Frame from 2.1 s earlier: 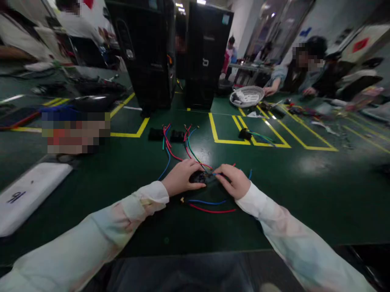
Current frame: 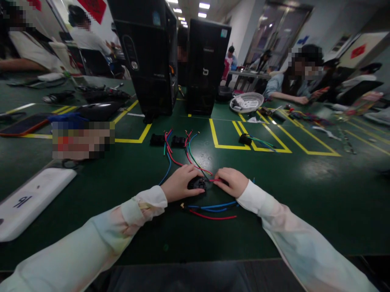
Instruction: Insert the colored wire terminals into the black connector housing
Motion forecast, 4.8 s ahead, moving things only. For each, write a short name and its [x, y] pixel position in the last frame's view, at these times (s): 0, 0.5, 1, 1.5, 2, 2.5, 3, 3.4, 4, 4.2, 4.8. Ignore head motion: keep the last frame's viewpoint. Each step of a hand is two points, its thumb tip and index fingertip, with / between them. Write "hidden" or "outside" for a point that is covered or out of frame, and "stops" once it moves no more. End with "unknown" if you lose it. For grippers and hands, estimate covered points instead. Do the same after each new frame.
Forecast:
right hand: [215, 183]/[217, 183] [212, 185]/[213, 189] [211, 183]/[214, 189] [209, 184]/[210, 188] [210, 179]/[208, 182] [210, 184]/[214, 189] [210, 183]/[213, 186] [212, 182]/[213, 187] [210, 206]/[208, 208] [204, 212]/[201, 211] [210, 202]/[207, 203]

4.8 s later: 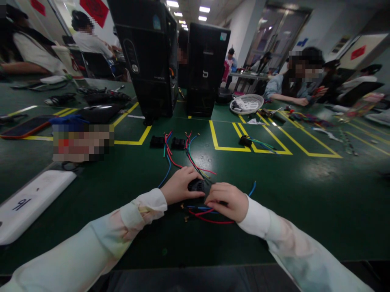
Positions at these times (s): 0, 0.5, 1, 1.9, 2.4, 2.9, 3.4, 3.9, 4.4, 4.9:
black connector housing: [197, 187] [196, 187] [196, 186] [196, 187] [197, 186] [196, 186] [196, 187] [194, 186] [201, 148] [204, 145]
bunch of red and blue wires: [211, 213] [212, 212] [212, 215] [236, 174] [225, 144] [215, 147] [218, 160] stops
left hand: [204, 195]/[203, 182] [204, 195]/[203, 182] [205, 196]/[203, 182] [205, 196]/[204, 181] [204, 197]/[203, 182] [205, 196]/[204, 182] [204, 197]/[203, 181] [200, 196]/[201, 182] [206, 153]/[204, 145] [209, 151]/[207, 140]
right hand: [209, 205]/[207, 206] [206, 221]/[207, 203] [215, 218]/[210, 214] [231, 167]/[224, 164] [221, 141]/[218, 139] [212, 145]/[212, 137] [231, 145]/[229, 146] [233, 152]/[229, 151] [230, 153]/[225, 151] [229, 152]/[224, 151]

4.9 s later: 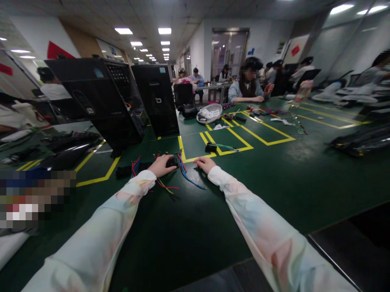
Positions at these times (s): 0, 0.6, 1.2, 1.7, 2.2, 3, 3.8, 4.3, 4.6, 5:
black connector with green, yellow and blue wires: [211, 148] [211, 148] [211, 148] [211, 148] [211, 148] [211, 149] [158, 207] [159, 217] stops
left hand: [177, 167]/[175, 157] [167, 172]/[164, 163] [171, 162]/[166, 151] [167, 202]/[162, 206] [166, 205]/[163, 207] [166, 206]/[163, 206] [167, 217]/[165, 190] [165, 231]/[166, 208] stops
right hand: [198, 162]/[193, 163] [198, 163]/[194, 164] [198, 164]/[193, 164] [198, 164]/[194, 165] [204, 157]/[200, 153] [208, 150]/[213, 145] [157, 219]/[149, 200] [161, 225]/[157, 208] stops

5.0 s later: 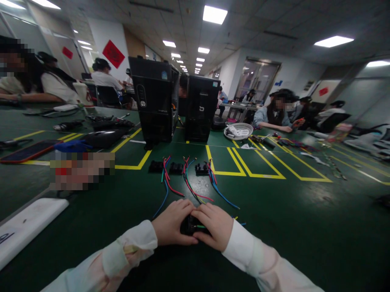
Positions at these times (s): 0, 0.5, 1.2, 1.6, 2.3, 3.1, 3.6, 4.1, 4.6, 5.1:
black connector with green, yellow and blue wires: [190, 225] [189, 225] [188, 225] [188, 224] [191, 223] [189, 217] [190, 208] [193, 205] [191, 213] [190, 217]
left hand: [197, 243]/[197, 217] [197, 242]/[197, 217] [197, 242]/[197, 218] [197, 242]/[196, 218] [196, 239]/[199, 214] [190, 230]/[195, 209] [194, 218]/[191, 198] [180, 190]/[192, 189] [195, 223]/[194, 207] [192, 226]/[190, 211]
right hand: [194, 237]/[190, 216] [194, 237]/[191, 216] [194, 238]/[190, 216] [194, 237]/[191, 215] [201, 220]/[201, 217] [200, 226]/[206, 220] [204, 216]/[211, 217] [202, 214]/[206, 220] [204, 215]/[207, 215] [202, 221]/[205, 222]

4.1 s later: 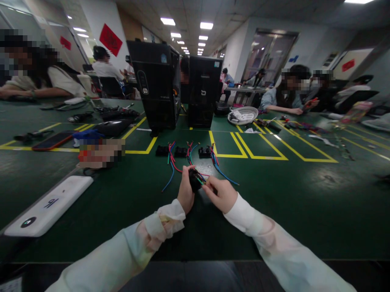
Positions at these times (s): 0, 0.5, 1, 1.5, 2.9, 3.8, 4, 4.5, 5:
black connector with green, yellow and blue wires: [196, 180] [195, 188] stops
left hand: [184, 168]/[195, 168] [198, 195]/[198, 183] [196, 198]/[194, 187] [197, 198]/[196, 187] stops
right hand: [204, 187]/[208, 192] [206, 189]/[209, 189] [205, 193]/[207, 195] [204, 190]/[203, 191] [204, 196]/[206, 198] [204, 191]/[206, 193] [205, 186]/[207, 189] [205, 197]/[206, 198] [204, 193]/[203, 193]

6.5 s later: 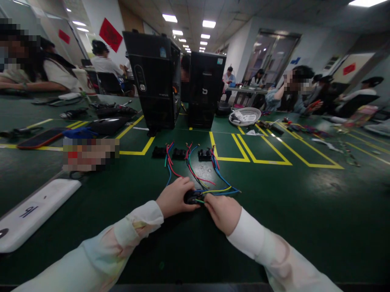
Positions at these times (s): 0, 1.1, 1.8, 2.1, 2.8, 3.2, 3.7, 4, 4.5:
right hand: [208, 204]/[207, 204] [209, 207]/[208, 208] [208, 208]/[206, 207] [207, 209]/[207, 210] [201, 206]/[201, 208] [200, 201]/[199, 201] [199, 205]/[197, 205] [199, 203]/[196, 201] [202, 198]/[204, 200]

